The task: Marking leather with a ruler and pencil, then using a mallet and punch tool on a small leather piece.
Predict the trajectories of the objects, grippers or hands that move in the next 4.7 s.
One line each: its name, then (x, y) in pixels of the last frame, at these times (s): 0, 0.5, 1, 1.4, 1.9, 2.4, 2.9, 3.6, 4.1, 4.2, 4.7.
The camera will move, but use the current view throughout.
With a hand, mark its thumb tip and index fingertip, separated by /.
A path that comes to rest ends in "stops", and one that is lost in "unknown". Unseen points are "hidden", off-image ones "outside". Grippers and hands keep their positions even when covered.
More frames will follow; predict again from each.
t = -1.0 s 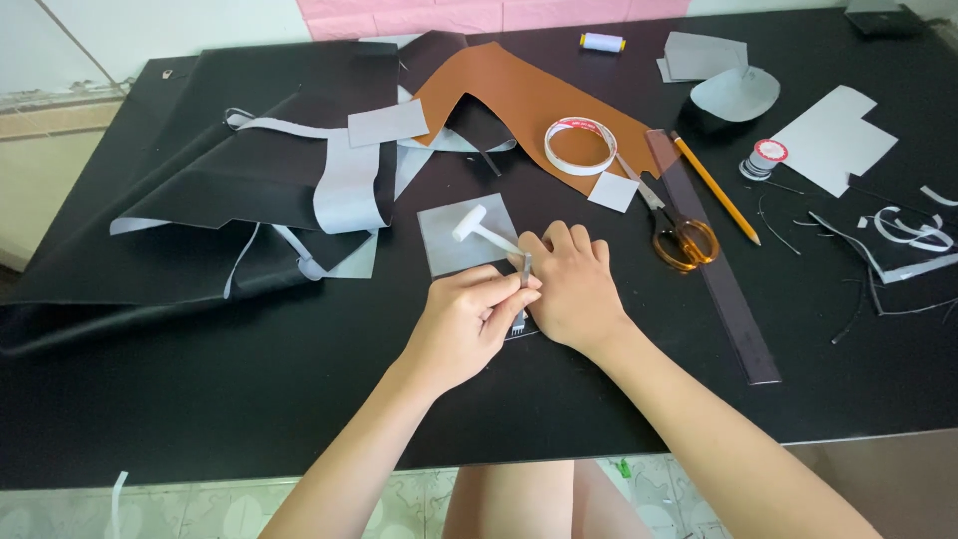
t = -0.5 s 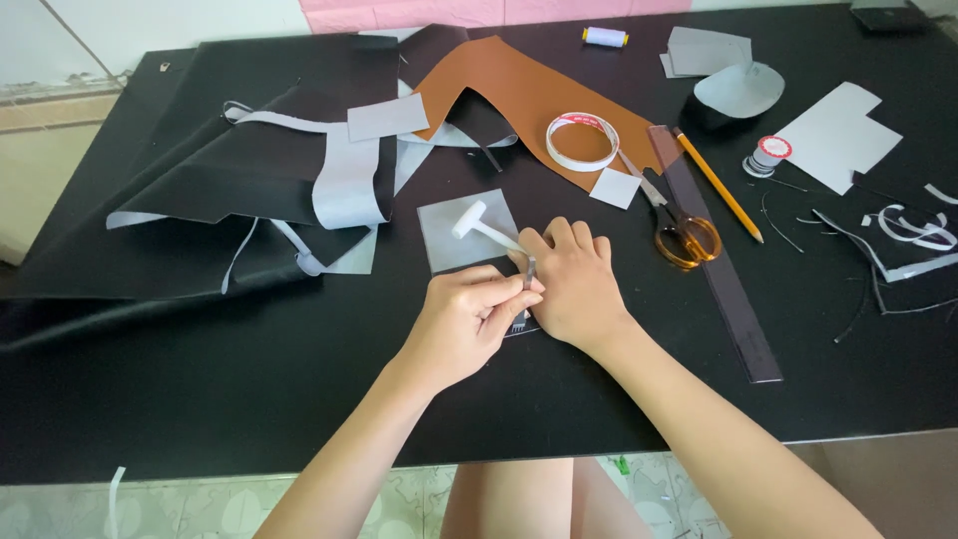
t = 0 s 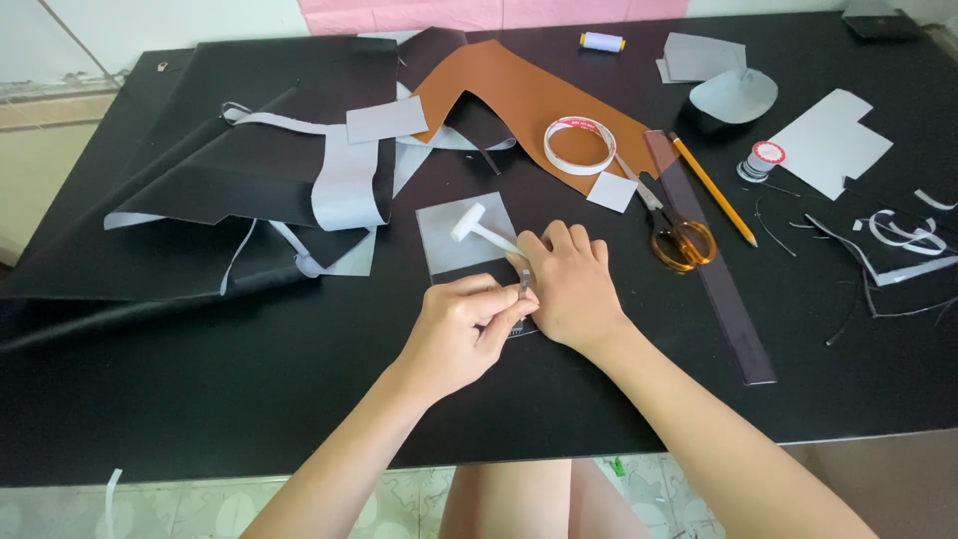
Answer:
white mallet: (495, 240) (549, 232) (596, 264) (595, 227) (596, 242) (615, 222) (572, 254) (484, 246) stops
metal pronged leather punch: (521, 296) (515, 304) (520, 309) (521, 301) (520, 306) (513, 307) (508, 313) (510, 312) (509, 296) stops
left hand: (527, 299)/(535, 299) (525, 307)/(531, 311) (529, 312)/(534, 302) (529, 311)/(534, 302) (529, 318)/(533, 306) (523, 317)/(525, 312) (520, 323)/(520, 310) (522, 318)/(528, 322) (516, 297)/(527, 288) (519, 302)/(528, 296) (521, 304)/(531, 295)
right hand: (514, 262)/(526, 269) (567, 255)/(561, 266) (644, 315)/(621, 300) (650, 275)/(672, 298) (653, 296)/(673, 296) (657, 294)/(685, 298) (622, 313)/(652, 306) (507, 276)/(526, 277) (522, 290)/(525, 284) (525, 296)/(524, 285) (527, 299)/(523, 284)

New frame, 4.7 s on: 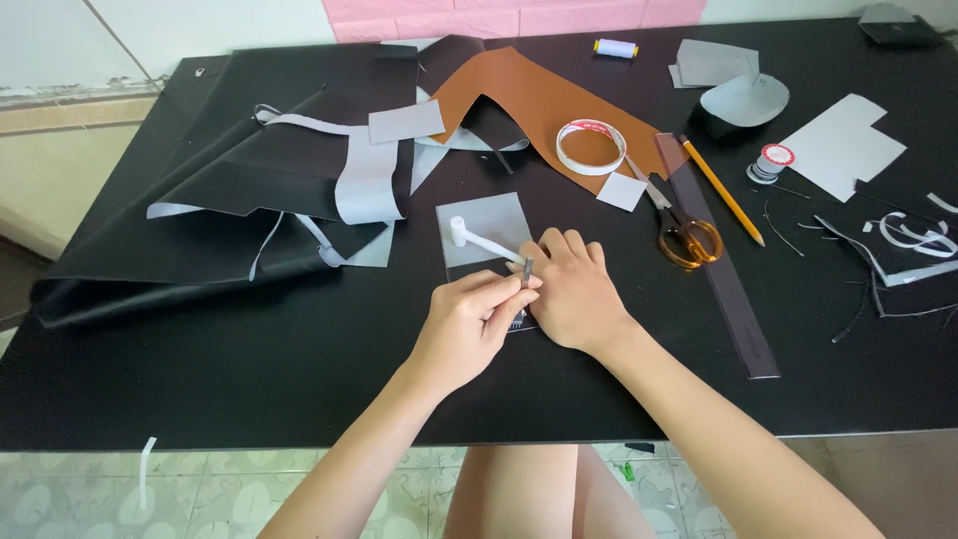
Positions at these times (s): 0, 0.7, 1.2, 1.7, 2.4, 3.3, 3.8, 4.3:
white mallet: (493, 247) (492, 245) (491, 245) (586, 212) (564, 268) (598, 227) (567, 252) (501, 221)
left hand: (530, 293)/(540, 285) (525, 297)/(534, 289) (521, 298)/(528, 301) stops
right hand: (537, 293)/(533, 278) (529, 277)/(530, 279) (528, 276)/(531, 278) (602, 255)/(599, 271) (614, 312)/(644, 309) (635, 282)/(664, 283) (615, 285)/(647, 278) (524, 254)/(536, 255)

